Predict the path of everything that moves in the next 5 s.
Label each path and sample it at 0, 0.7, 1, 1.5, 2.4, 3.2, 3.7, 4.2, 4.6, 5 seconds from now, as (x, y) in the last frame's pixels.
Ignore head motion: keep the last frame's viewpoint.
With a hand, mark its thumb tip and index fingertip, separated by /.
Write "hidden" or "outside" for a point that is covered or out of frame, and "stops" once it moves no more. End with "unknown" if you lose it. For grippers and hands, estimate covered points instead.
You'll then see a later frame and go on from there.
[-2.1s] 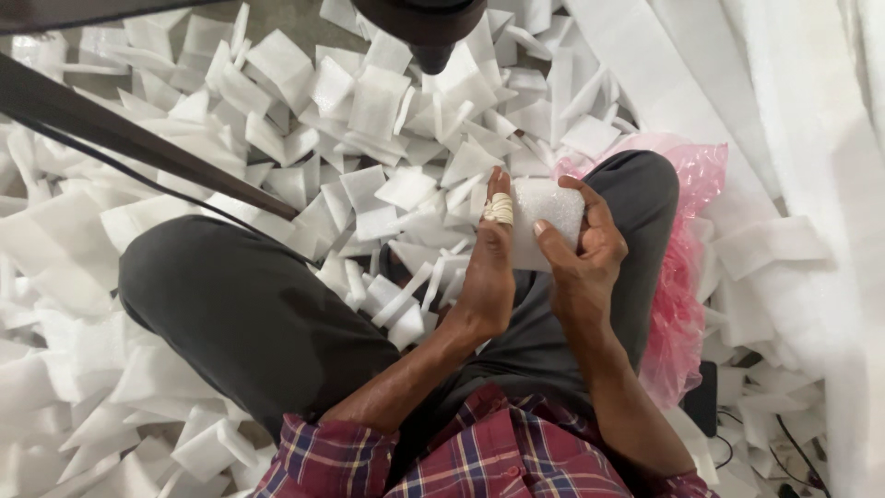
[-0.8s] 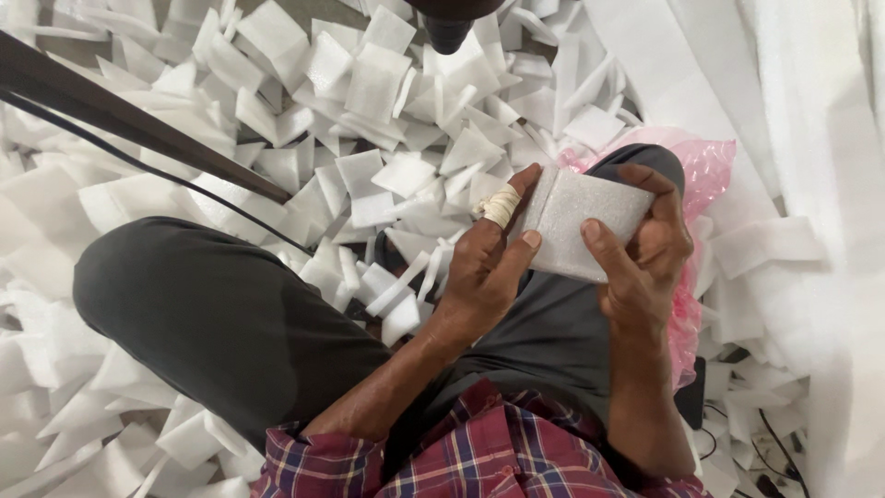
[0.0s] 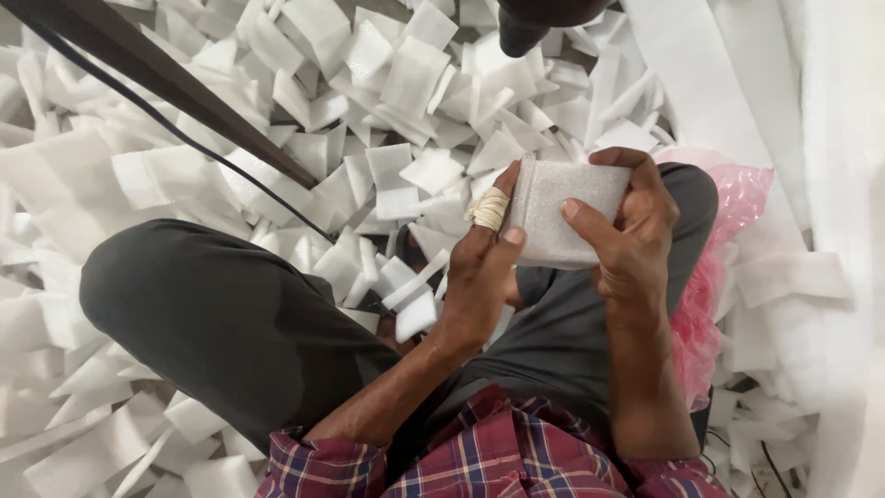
white foam corner cap: (567, 213) (543, 95) (560, 163) (577, 206) (587, 228) (554, 194) (476, 65) (574, 212) (579, 218) (572, 205)
left hand: (512, 234)/(508, 169) (511, 113)/(478, 34) (550, 210)/(507, 118) (562, 246)/(538, 160) (569, 263)/(550, 175) (469, 171)/(495, 183) (417, 119)/(399, 75) (534, 193)/(529, 149) (537, 190)/(536, 167) (521, 176)/(526, 168)
right hand: (568, 206)/(596, 161) (556, 59)/outside (557, 152)/(573, 110) (576, 193)/(594, 158) (668, 358)/(753, 324) (618, 199)/(622, 158) (568, 64)/(576, 21) (640, 240)/(640, 232) (601, 188)/(614, 162) (588, 176)/(596, 156)

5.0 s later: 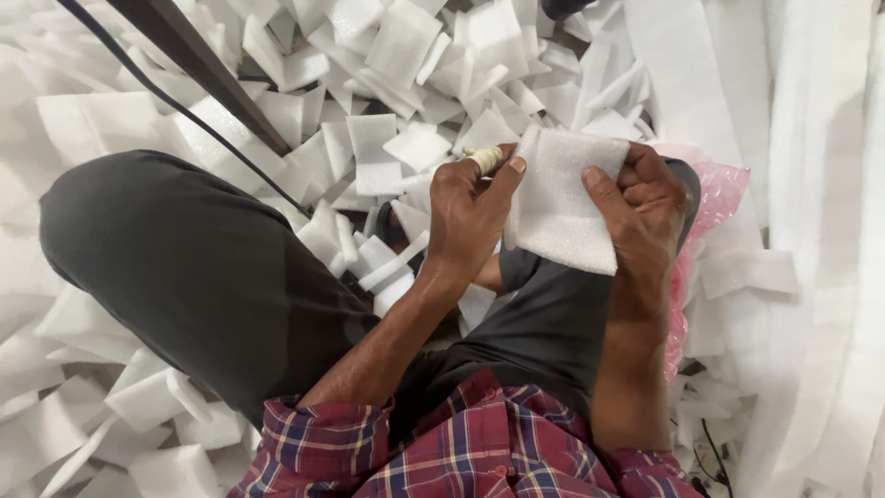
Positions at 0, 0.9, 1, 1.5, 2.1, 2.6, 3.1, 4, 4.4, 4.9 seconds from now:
white foam corner cap: (567, 198) (556, 122) (553, 130) (538, 168) (522, 211) (564, 156) (592, 113) (593, 206) (592, 207) (604, 204)
left hand: (518, 162)/(522, 155) (498, 98)/(486, 94) (510, 106)/(496, 98) (540, 166)/(534, 167) (486, 224)/(483, 202) (523, 180)/(514, 140) (537, 150)/(535, 118) (551, 230)/(552, 213) (553, 233)/(554, 216) (557, 229)/(564, 205)
right hand: (586, 169)/(595, 149) (468, 104)/(464, 77) (407, 124)/(399, 95) (438, 209)/(423, 182) (514, 261)/(524, 232) (579, 202)/(568, 173) (604, 169)/(595, 138) (593, 242)/(602, 224) (584, 241)/(597, 228) (606, 237)/(612, 218)

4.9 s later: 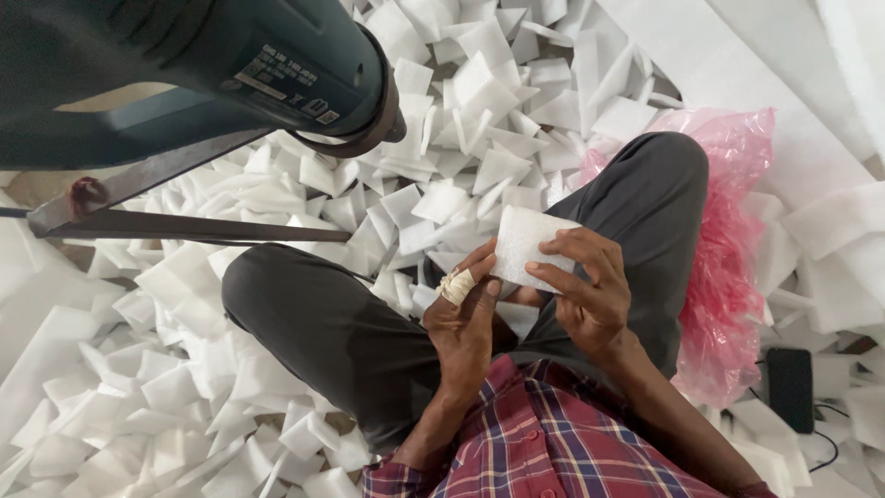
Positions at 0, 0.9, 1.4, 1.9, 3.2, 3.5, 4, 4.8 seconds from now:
white foam corner cap: (534, 248) (521, 273) (527, 282) (536, 276) (495, 189) (513, 271) (523, 312) (520, 308)
left hand: (496, 284)/(493, 261) (468, 283)/(484, 259) (472, 292)/(488, 249) (482, 286)/(493, 241) (449, 194)/(469, 181) (480, 271)/(493, 230) (498, 291)/(505, 252) (497, 294)/(502, 260)
right hand: (554, 274)/(532, 266) (553, 249)/(558, 210) (564, 248)/(564, 211) (558, 238)/(552, 200) (507, 158)/(500, 124) (532, 238)/(527, 206) (544, 285)/(537, 255) (540, 280)/(530, 253)

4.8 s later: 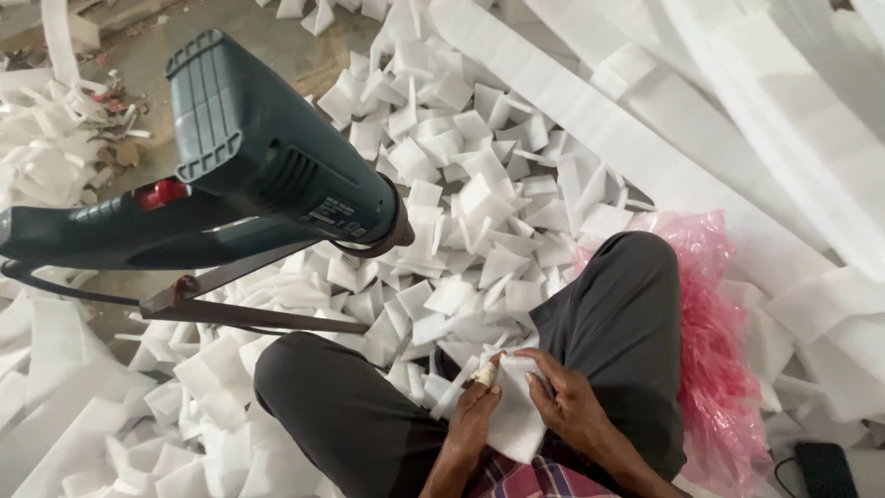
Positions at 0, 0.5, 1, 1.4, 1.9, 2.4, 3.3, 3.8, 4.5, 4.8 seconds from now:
white foam corner cap: (516, 405) (535, 362) hidden hidden hidden hidden hidden hidden hidden hidden
L-shaped white foam piece: hidden hidden hidden hidden hidden hidden (507, 253) (489, 278) (495, 316) (500, 283)
left hand: (495, 392)/(500, 360) (472, 358)/(487, 345) (477, 344)/(485, 343) (496, 330)/(457, 318) (495, 326)/(465, 298) (487, 324)/(452, 308) (459, 298)/(457, 308) (465, 295)/(472, 292) (454, 308)/(440, 312) (463, 321)/(443, 324)
right hand: (529, 378)/(519, 353) (540, 334)/(525, 311) unknown

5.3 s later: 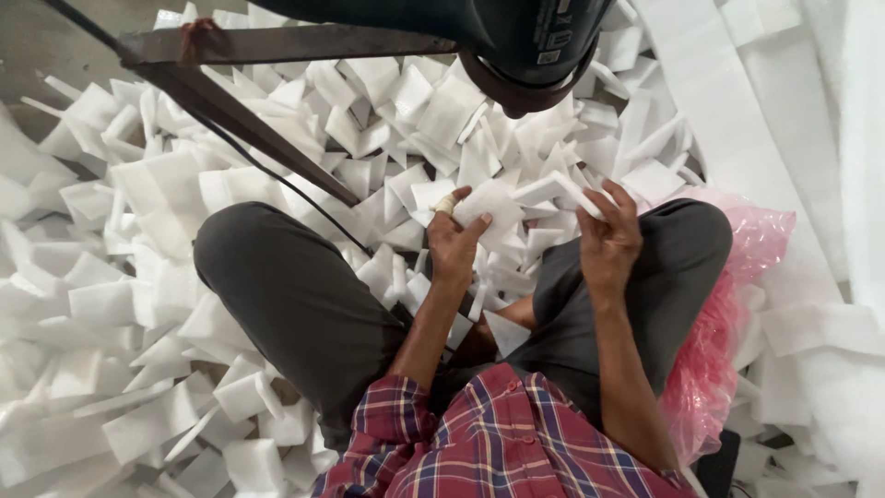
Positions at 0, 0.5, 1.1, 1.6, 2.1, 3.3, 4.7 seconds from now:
L-shaped white foam piece: (560, 192) (633, 220) (619, 250) (621, 246) (617, 240) (620, 264) (621, 233)
left hand: (487, 217)/(471, 189) (466, 224)/(455, 205) (523, 258)/(533, 197) (488, 258)/(486, 248) (532, 157)/(514, 86) (467, 155)/(430, 100) (475, 267)/(472, 259)
right hand: (579, 213)/(586, 193) (672, 244)/(682, 232) (669, 239)/(667, 226) (671, 235)/(671, 220) (661, 231)/(657, 218) (674, 256)/(669, 238) (625, 243)/(623, 231)

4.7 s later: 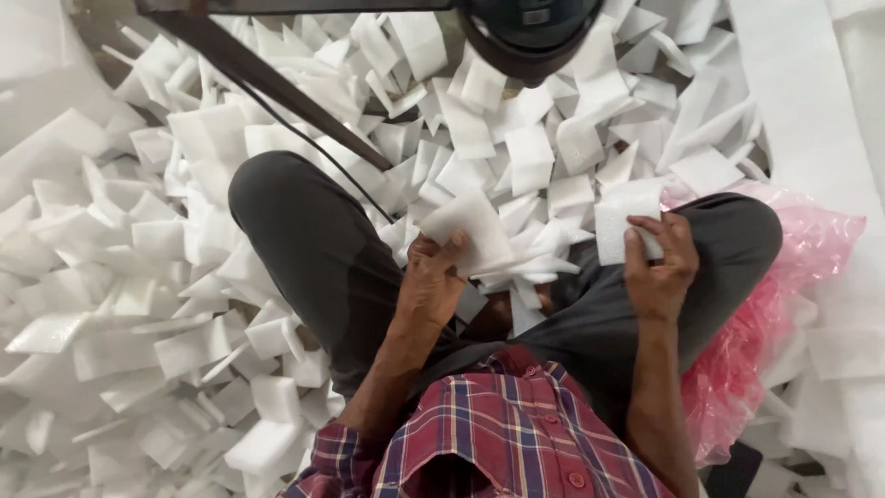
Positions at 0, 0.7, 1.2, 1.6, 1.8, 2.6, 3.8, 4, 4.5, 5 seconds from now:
L-shaped white foam piece: (628, 224) (582, 282) (569, 287) (569, 256) (565, 200) (541, 232) (679, 250) (699, 252) (699, 239) (688, 237)
folded white foam piece: (467, 232) (517, 279) (524, 246) (524, 214) (513, 156) (493, 212) (542, 278) stops
left hand: (461, 237)/(461, 229) (479, 287)/(501, 279) (482, 237)/(490, 223) (485, 196)/(481, 196) (471, 147)/(463, 171) (491, 190)/(488, 178) (544, 197)/(523, 189) (490, 182)/(470, 166) (493, 195)/(491, 182) (526, 228)/(531, 229)
right hand: (631, 235)/(631, 222) (578, 264)/(585, 255) (584, 253)/(579, 240) (586, 207)/(573, 210) (586, 155)/(571, 162) (549, 218)/(538, 228) (690, 262)/(711, 222) (711, 267)/(744, 235) (718, 257)/(726, 235) (704, 255)/(723, 221)

